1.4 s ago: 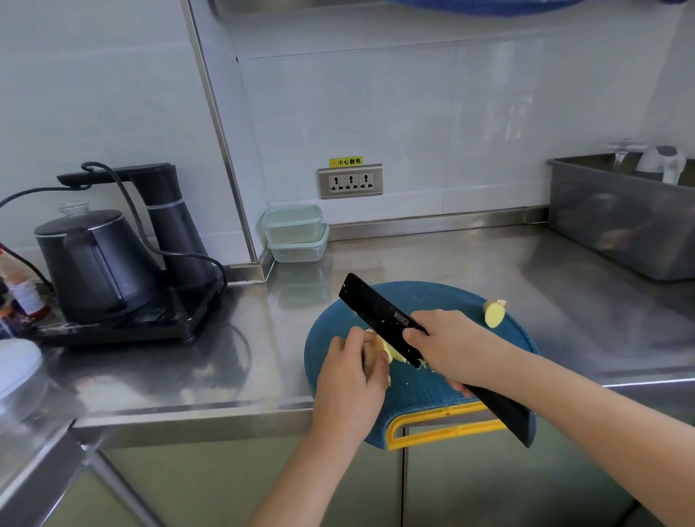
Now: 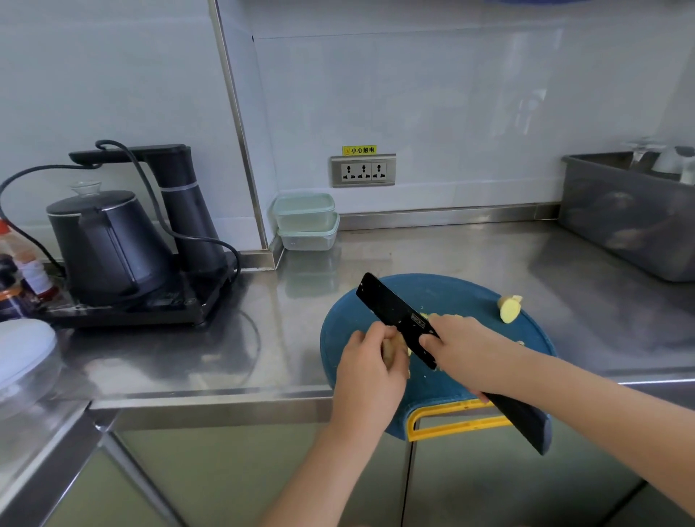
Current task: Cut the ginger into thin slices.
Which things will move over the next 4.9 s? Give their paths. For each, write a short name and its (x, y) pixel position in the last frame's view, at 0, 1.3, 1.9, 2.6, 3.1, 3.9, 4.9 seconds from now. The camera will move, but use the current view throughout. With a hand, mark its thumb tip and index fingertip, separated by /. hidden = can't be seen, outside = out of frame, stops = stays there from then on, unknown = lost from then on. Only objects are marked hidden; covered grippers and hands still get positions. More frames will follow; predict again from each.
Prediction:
black kitchen knife: (404, 317) (382, 313) (394, 322) (402, 319) (408, 310) (410, 316) (385, 311)
left hand: (402, 339)/(401, 330) (400, 339)/(398, 334) (397, 337)/(388, 338) (396, 335)/(391, 343) (398, 340)/(399, 336) (398, 340)/(399, 339) (398, 339)/(400, 344)
right hand: (419, 328)/(430, 342) (401, 319)/(406, 334) (414, 345)/(408, 339) (434, 336)/(418, 319) (425, 308)/(436, 331) (427, 321)/(436, 343) (398, 314)/(409, 335)

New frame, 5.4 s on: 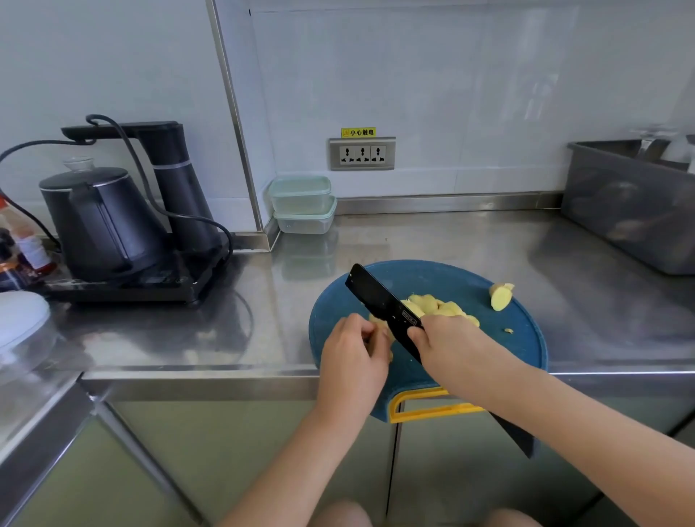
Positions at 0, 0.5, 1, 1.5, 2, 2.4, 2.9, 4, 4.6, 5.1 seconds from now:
black kitchen knife: (393, 312) (374, 298) (373, 302) (385, 311) (368, 301) (415, 301) (403, 297) (399, 305) (381, 302) (396, 316)
right hand: (409, 321)/(420, 342) (398, 315)/(397, 314) (392, 310)/(398, 327) (405, 319)/(409, 337) (401, 313)/(393, 307) (427, 324)/(423, 315) (411, 308)/(426, 329) (409, 318)/(420, 329) (393, 312)/(407, 327) (411, 329)/(423, 350)

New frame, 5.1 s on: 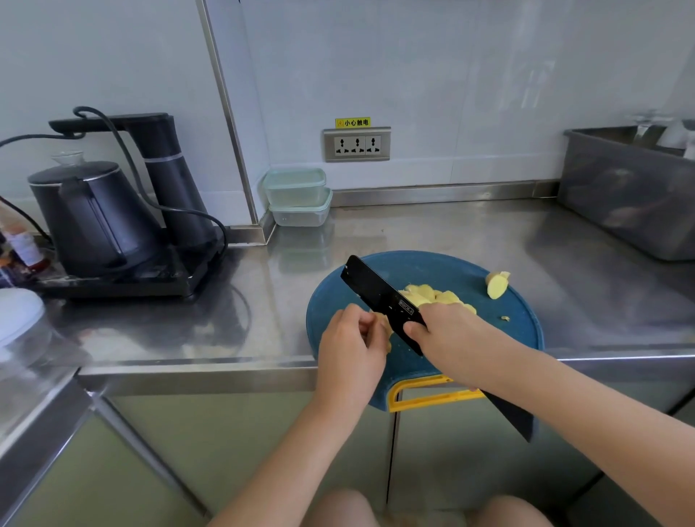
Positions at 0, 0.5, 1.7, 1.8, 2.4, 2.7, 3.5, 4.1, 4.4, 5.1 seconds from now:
black kitchen knife: (392, 306) (375, 296) (364, 293) (362, 293) (374, 300) (363, 293) (417, 276) (394, 297) (393, 298) (387, 298)
left hand: (381, 316)/(377, 323) (379, 313)/(374, 321) (379, 317)/(375, 324) (377, 316)/(374, 323) (385, 312)/(376, 323) (379, 314)/(374, 320) (391, 335)/(382, 319) (399, 336)/(380, 328) stops
right hand: (407, 319)/(420, 339) (397, 303)/(402, 315) (386, 306)/(385, 302) (384, 302)/(382, 301) (406, 324)/(407, 319) (394, 297)/(389, 300) (430, 287)/(446, 312) (406, 307)/(417, 331) (407, 305)/(415, 325) (403, 305)/(413, 314)

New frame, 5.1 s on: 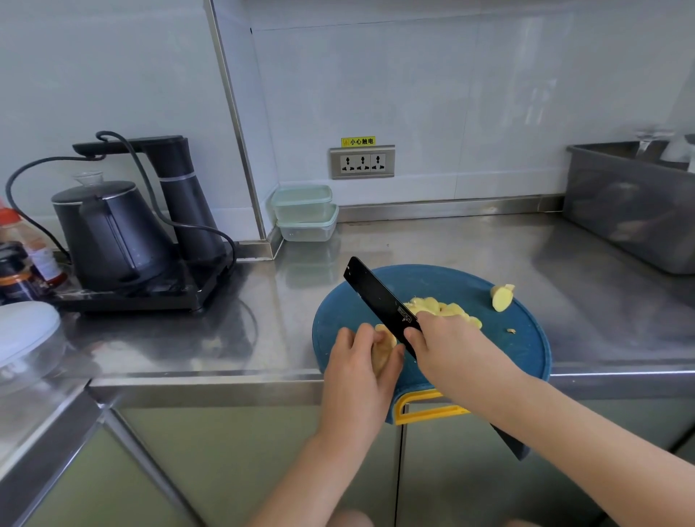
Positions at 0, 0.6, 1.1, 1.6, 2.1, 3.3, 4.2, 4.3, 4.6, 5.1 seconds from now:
black kitchen knife: (391, 311) (386, 312) (402, 323) (389, 317) (403, 328) (391, 321) (383, 318) (393, 327) (391, 325) (375, 316)
left hand: (404, 345)/(384, 349) (398, 348)/(381, 351) (395, 348)/(380, 349) (394, 351)/(381, 347) (394, 349)/(381, 344) (396, 346)/(380, 348) (392, 345)/(376, 345) (392, 343)/(377, 344) (391, 347)/(377, 344) (388, 342)/(375, 340)
right hand: (407, 318)/(417, 327) (402, 319)/(412, 330) (414, 337)/(427, 355) (400, 325)/(415, 340) (416, 343)/(435, 360) (402, 332)/(421, 350) (396, 326)/(408, 343) (403, 334)/(419, 354) (403, 333)/(418, 354) (391, 318)/(403, 341)

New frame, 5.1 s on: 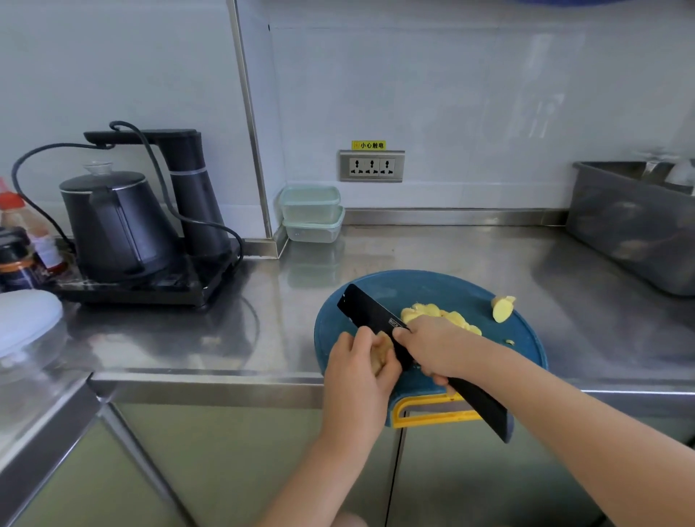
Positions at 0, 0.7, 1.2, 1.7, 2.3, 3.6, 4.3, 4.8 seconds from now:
black kitchen knife: (382, 323) (437, 315) (415, 314) (396, 322) (390, 321) (404, 340) (405, 315) (409, 317)
left hand: (396, 350)/(383, 347) (391, 366)/(385, 347) (394, 367)/(384, 356) (395, 368)/(385, 356) (399, 370)/(389, 356) (392, 368)/(382, 364) (392, 369)/(384, 360) (395, 368)/(387, 357)
right hand: (399, 325)/(410, 348) (456, 342)/(447, 338) (427, 324)/(430, 342) (411, 329)/(410, 341) (406, 333)/(414, 339) (419, 344)/(428, 359) (416, 323)/(426, 336) (420, 330)/(434, 349)

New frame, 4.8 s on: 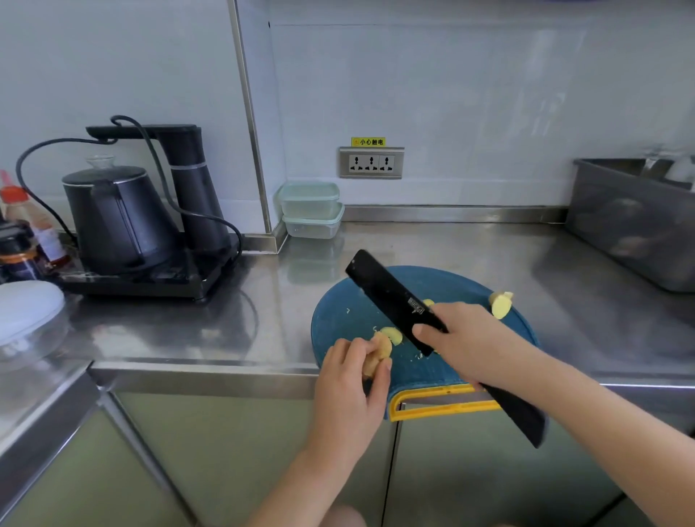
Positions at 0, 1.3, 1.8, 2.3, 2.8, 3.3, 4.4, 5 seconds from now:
black kitchen knife: (403, 309) (388, 319) (373, 316) (395, 331) (367, 317) (393, 335) (426, 300) (389, 322)
right hand: (414, 322)/(428, 340) (401, 333)/(407, 340) (382, 319)/(396, 330) (408, 340)/(425, 359) (388, 326)/(389, 331) (411, 335)/(422, 362) (437, 330)/(450, 334) (403, 328)/(417, 346)

